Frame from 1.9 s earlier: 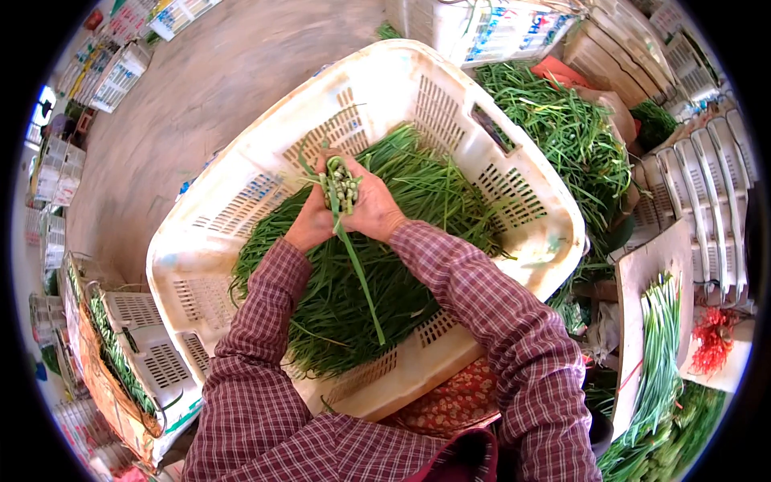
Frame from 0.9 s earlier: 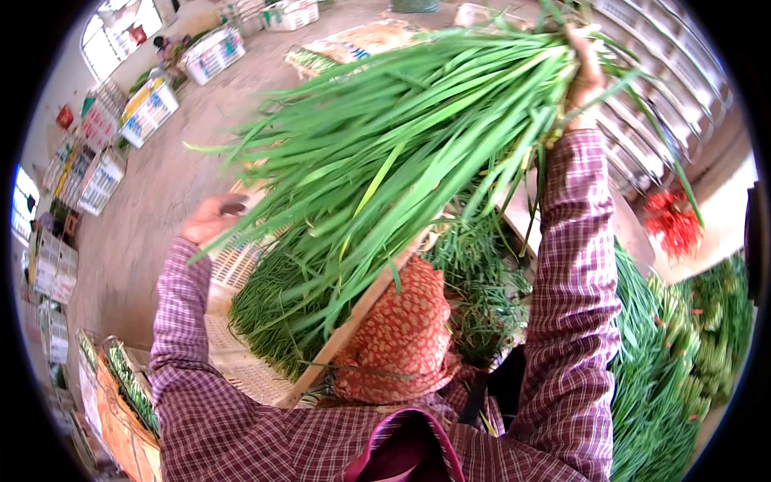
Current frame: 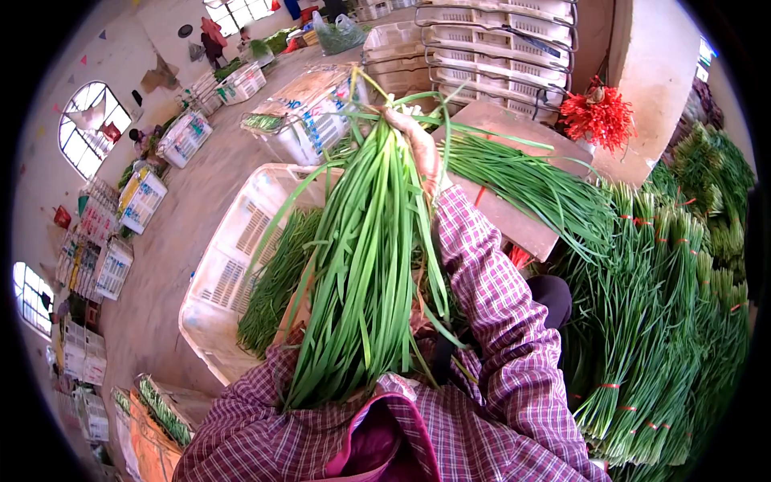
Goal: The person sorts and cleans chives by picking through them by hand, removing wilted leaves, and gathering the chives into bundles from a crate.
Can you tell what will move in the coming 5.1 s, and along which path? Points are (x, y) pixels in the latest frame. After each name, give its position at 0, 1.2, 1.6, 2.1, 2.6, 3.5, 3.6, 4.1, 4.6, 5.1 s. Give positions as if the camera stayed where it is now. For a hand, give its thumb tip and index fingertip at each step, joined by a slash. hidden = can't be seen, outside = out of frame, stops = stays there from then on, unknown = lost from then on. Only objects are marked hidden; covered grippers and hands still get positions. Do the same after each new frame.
large bunch of green chives: (367, 247) (339, 233) (326, 240) (337, 247) (321, 261) (308, 275) (309, 276) (316, 272) (316, 271) (310, 275)
left hand: (326, 254)/(351, 249) (338, 296)/(345, 267) (309, 311)/(317, 279) (317, 298)/(322, 281) (311, 326)/(315, 298) (307, 338)/(296, 307) (305, 338)/(292, 307) (310, 335)/(310, 310) (311, 333)/(311, 305) (302, 334)/(308, 308)
right hand: (390, 108)/(366, 110) (341, 246)/(358, 211) (421, 171)/(400, 169) (438, 147)/(429, 161) (507, 113)/(491, 122) (354, 229)/(371, 225) (373, 209)/(386, 210) (367, 243)/(392, 229) (376, 240)/(382, 237) (468, 215)/(475, 208)

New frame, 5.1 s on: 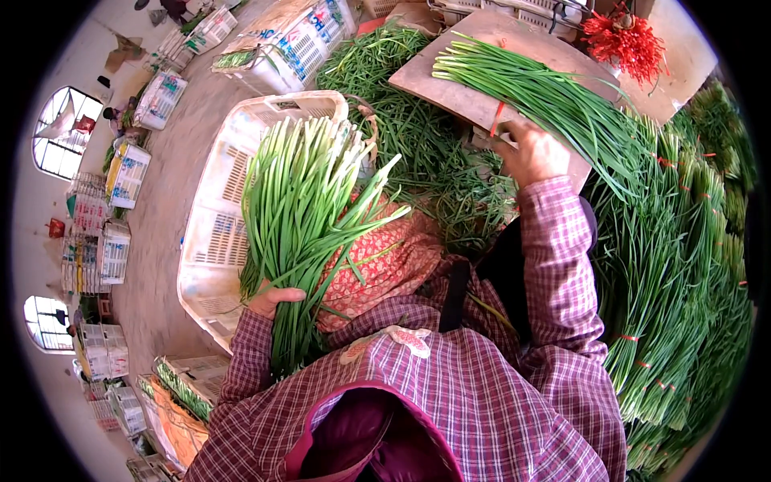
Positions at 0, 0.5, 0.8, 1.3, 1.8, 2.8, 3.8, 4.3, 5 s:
large bunch of green chives: (301, 223) (299, 222) (300, 223) (296, 224) (298, 222) (293, 222) (293, 221) (275, 236) (304, 236)
left hand: (302, 296)/(304, 262) (299, 296)/(303, 263) (299, 298)/(303, 263) (302, 296)/(299, 256) (298, 292)/(300, 261) (292, 294)/(308, 273) (290, 295)/(306, 269) (278, 308)/(298, 261) (300, 316)/(315, 282)
right hand: (492, 138)/(499, 129) (376, 173)/(385, 168) (467, 107)/(476, 109) (332, 224)/(358, 207) (493, 109)/(502, 107) (467, 131)/(477, 132) (433, 166)/(454, 151) (322, 224)/(318, 210) (398, 177)/(395, 183)

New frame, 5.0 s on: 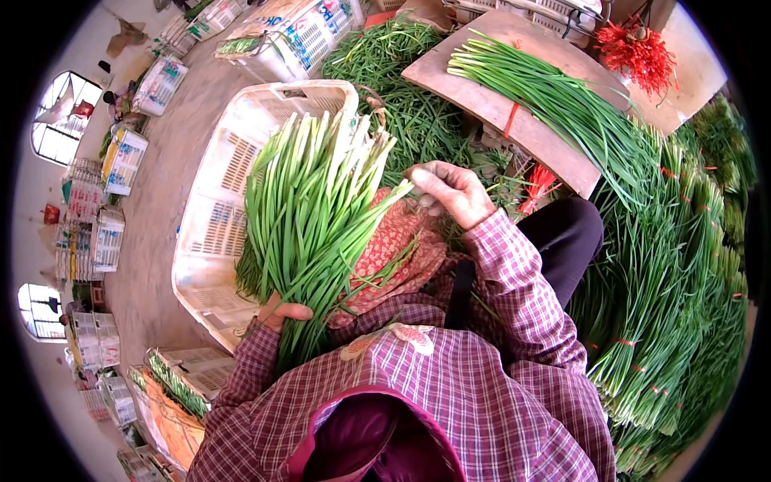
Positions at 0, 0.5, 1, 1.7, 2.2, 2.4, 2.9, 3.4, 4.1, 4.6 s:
large bunch of green chives: (311, 229) (307, 227) (312, 211) (313, 173) (327, 187) (333, 194) (342, 203) (350, 217) (326, 228) (343, 223)
left hand: (306, 313)/(321, 277) (305, 313)/(306, 265) (310, 300)/(306, 255) (296, 246)/(290, 192) (313, 236)/(297, 194) (314, 238)/(295, 197) (326, 242)/(303, 186) (300, 246)/(299, 219) (297, 249)/(311, 225) (294, 246)/(321, 211)
right hand: (418, 173)/(412, 178) (482, 137)/(486, 132) (364, 145)/(363, 131) (424, 88)/(426, 87) (413, 154)/(418, 147) (486, 132)/(490, 129) (407, 174)/(410, 155) (527, 138)/(534, 129) (364, 145)/(368, 144) (549, 93)/(545, 85)

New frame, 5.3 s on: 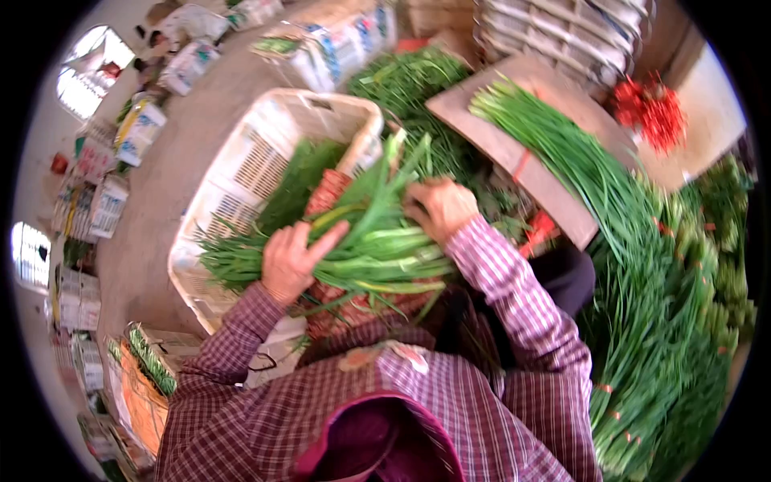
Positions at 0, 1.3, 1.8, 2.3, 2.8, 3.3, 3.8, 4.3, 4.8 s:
large bunch of green chives: (352, 247) (371, 243) (367, 243) (366, 246) (367, 243) (369, 241) stops
left hand: (306, 245)/(342, 223) (314, 259)/(341, 225) (319, 256)/(344, 227) (318, 255)/(342, 228) (326, 259)/(336, 222) (322, 257)/(331, 217) (332, 248)/(333, 208) stops
right hand: (409, 210)/(415, 202) (471, 211)/(463, 185) (488, 183)/(490, 165) (456, 175)/(462, 172) (509, 220)/(508, 214) (457, 237)/(464, 224) (429, 245)/(446, 217) (414, 241)/(422, 227) (576, 227)/(584, 221)

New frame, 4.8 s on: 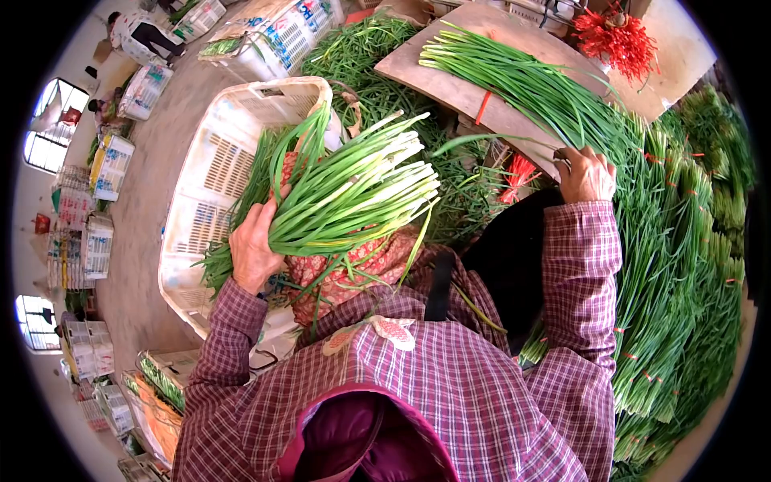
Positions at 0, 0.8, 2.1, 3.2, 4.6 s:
right hand: (552, 160)/(560, 153) (371, 227)/(374, 220) (382, 227)/(382, 215) (405, 182)/(402, 184) (417, 182)/(424, 177)

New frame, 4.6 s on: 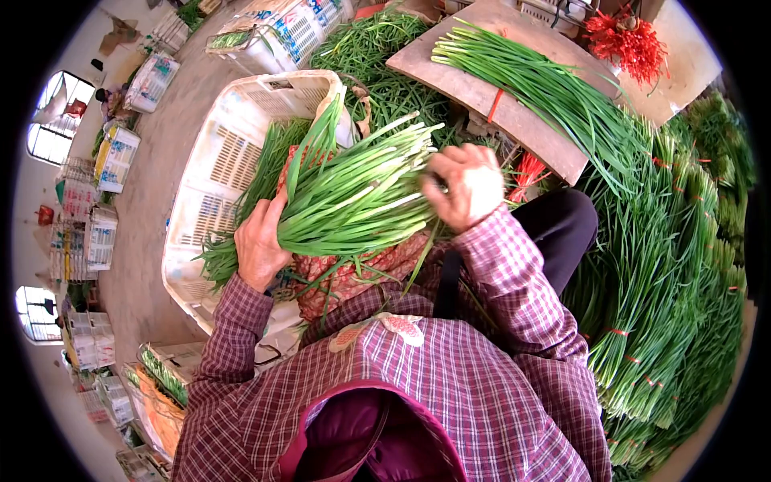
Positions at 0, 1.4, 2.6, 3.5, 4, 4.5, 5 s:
large bunch of green chives: (334, 207) (303, 189) (303, 201) (278, 199) (357, 141) (467, 125) (510, 152)
left hand: (296, 226)/(287, 185) (294, 263)/(291, 211) (291, 274)/(292, 225) (273, 261)/(289, 232) (359, 206)/(319, 148) (407, 303)/(417, 230) (335, 217)/(355, 218)
right hand: (430, 179)/(437, 173) (416, 143)/(414, 129) (446, 85)/(442, 77) (368, 267)/(365, 249) (334, 160)/(337, 152) (497, 120)/(440, 111) (565, 138)/(480, 134)

